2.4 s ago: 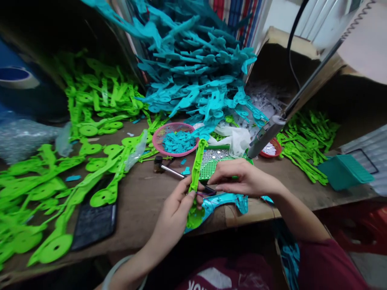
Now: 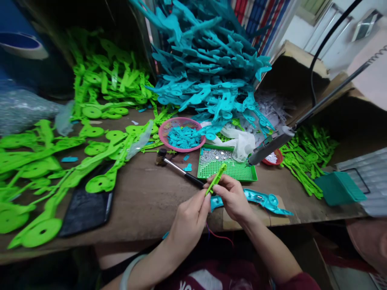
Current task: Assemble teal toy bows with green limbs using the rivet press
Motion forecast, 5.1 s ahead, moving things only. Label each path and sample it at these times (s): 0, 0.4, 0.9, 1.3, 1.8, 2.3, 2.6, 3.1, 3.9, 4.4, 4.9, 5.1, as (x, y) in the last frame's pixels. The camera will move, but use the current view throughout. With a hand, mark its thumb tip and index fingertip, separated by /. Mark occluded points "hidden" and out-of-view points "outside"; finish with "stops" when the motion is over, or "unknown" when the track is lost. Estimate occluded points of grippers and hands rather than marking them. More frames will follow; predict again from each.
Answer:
green bow limb half, hollow inner side: (213, 182) (197, 177) (149, 206) (188, 195) (181, 197) (180, 193) (185, 196) (185, 194) stops
small hammer with black grip: (184, 173) (184, 173) (184, 173) (184, 173) (175, 169) (177, 155) stops
left hand: (209, 197)/(213, 207) (196, 197)/(199, 195) (174, 215)/(172, 209) (200, 200)/(196, 201) (199, 204)/(192, 209) (198, 203)/(191, 210) (198, 204)/(189, 208) (190, 206)/(193, 202) (194, 207)/(197, 211) (196, 211)/(203, 211) (209, 216)/(202, 215) (208, 215)/(202, 215)
right hand: (210, 190)/(207, 184) (194, 166)/(193, 161) (213, 223)/(206, 209) (214, 203)/(211, 189) (179, 173)/(174, 170) (191, 207)/(189, 192) (203, 211)/(198, 212) (201, 213)/(200, 217) (209, 211)/(209, 214) (210, 208)/(213, 212) (215, 210)/(215, 214) (219, 207)/(214, 210)

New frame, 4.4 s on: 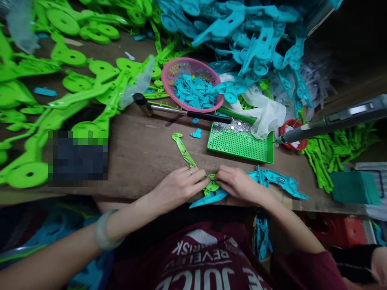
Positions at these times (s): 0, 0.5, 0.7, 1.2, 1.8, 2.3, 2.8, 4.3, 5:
green bow limb half, hollow inner side: (190, 161) (191, 161) (188, 160) (195, 159) (205, 159) (206, 161) (212, 164) hidden (217, 160)
teal toy bow body: (259, 177) (261, 180) (261, 179) (264, 182) (251, 190) (251, 190) (253, 192) hidden (274, 186)
left hand: (201, 183)/(208, 182) (213, 189)/(207, 187) (213, 188)/(206, 186) (221, 187)/(216, 187) (224, 189)/(227, 186) (231, 193)/(233, 184) (232, 194)/(230, 197) unknown
right hand: (216, 181)/(218, 185) (221, 185)/(220, 187) (225, 183)/(219, 183) (228, 182)/(225, 182) (236, 182)/(230, 180) (252, 189)/(243, 187) (249, 184)/(244, 189) (296, 101)/(300, 96) (346, 161)/(350, 149)

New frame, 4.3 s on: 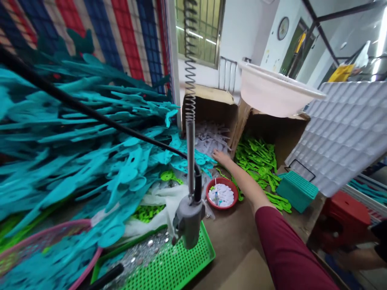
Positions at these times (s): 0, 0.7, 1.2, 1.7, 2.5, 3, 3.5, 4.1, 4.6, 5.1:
translucent blade insert: hidden (279, 184) outside outside outside outside outside outside stops
right hand: (211, 161)/(211, 156) (259, 207)/(253, 192) outside unknown

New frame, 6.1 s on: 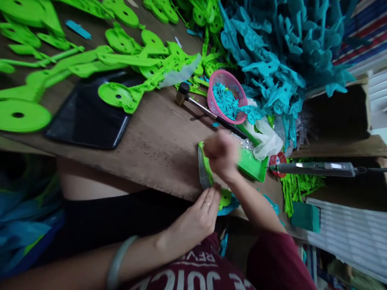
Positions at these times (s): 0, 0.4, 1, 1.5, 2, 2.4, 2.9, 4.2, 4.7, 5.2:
green bow limb half, hollow inner side: hidden hidden hidden hidden (193, 181) (174, 182) hidden (179, 189) (180, 190) (179, 182)
teal toy bow body: (236, 201) (236, 201) (236, 201) (236, 201) (263, 193) (262, 189) (261, 190) (257, 190) (256, 190) (254, 192)
translucent blade insert: (203, 172) (203, 172) (200, 178) (205, 189) (198, 185) (190, 191) hidden hidden hidden (192, 189)
green bow limb cover half: (210, 174) (210, 173) (207, 177) (211, 185) (202, 177) (188, 177) (198, 190) (196, 186) (197, 187) (198, 181)
left hand: (211, 214)/(220, 195) (212, 213)/(221, 195) (212, 218)/(219, 201) (207, 157)/(209, 156) (199, 156)/(194, 152) (203, 185)/(192, 178) (209, 190)/(215, 187) (207, 189)/(204, 188) (207, 188)/(202, 187) (211, 178)/(208, 168)
right hand: (214, 129)/(213, 153) (276, 134)/(258, 165) (194, 166)/(200, 155) (195, 175)/(205, 170) (206, 200)/(210, 195) (204, 204)/(208, 192) (205, 208)/(208, 194) (201, 203)/(205, 190) stops

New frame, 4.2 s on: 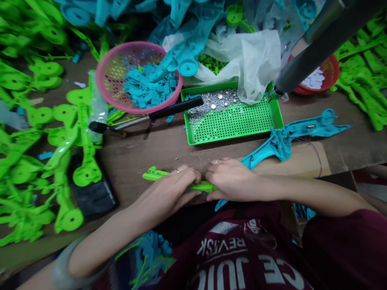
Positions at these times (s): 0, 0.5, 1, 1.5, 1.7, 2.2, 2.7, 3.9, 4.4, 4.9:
teal toy bow body: (277, 143) (277, 143) (277, 146) (277, 149) (277, 151) (262, 171) stops
translucent blade insert: hidden hidden (193, 191) (194, 190) (196, 189) (198, 190) (191, 181) stops
green bow limb cover half: (197, 185) (198, 186) (192, 182) (191, 182) (191, 181) (194, 185) (188, 182) (210, 177) (215, 176) (208, 172)
gray electric screwdriver: (323, 44) (323, 44) (323, 44) (323, 44) (323, 44) (323, 44) (364, 2) (137, 32) hidden hidden
left hand: (198, 189)/(196, 188) (198, 188)/(192, 190) (188, 181)/(178, 174) (158, 183)/(171, 178) (159, 182)/(170, 180) (159, 184)/(169, 186) (172, 192)/(165, 178) (234, 206)/(240, 189) (235, 207)/(239, 192) (235, 219)/(233, 197)
right hand: (207, 200)/(210, 182) (206, 200)/(211, 182) (206, 200)/(211, 181) (209, 202)/(216, 186) (206, 202)/(208, 186) (134, 177)/(149, 179) (309, 73)/(305, 33) (74, 136)/(108, 122) unknown

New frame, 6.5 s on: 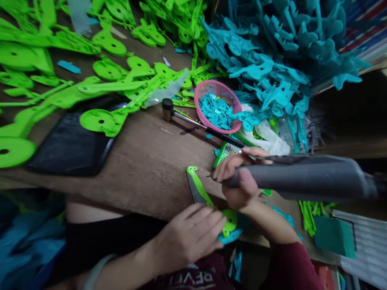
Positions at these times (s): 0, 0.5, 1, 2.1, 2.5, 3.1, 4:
gray electric screwdriver: (296, 177) (295, 165) (295, 158) (270, 229) (274, 190) (280, 146) outside
left hand: (221, 235)/(223, 216) (216, 236)/(224, 219) (211, 232)/(224, 218) (212, 238)/(221, 231) (218, 230)/(228, 224) (217, 226)/(228, 218) (213, 225)/(225, 218)

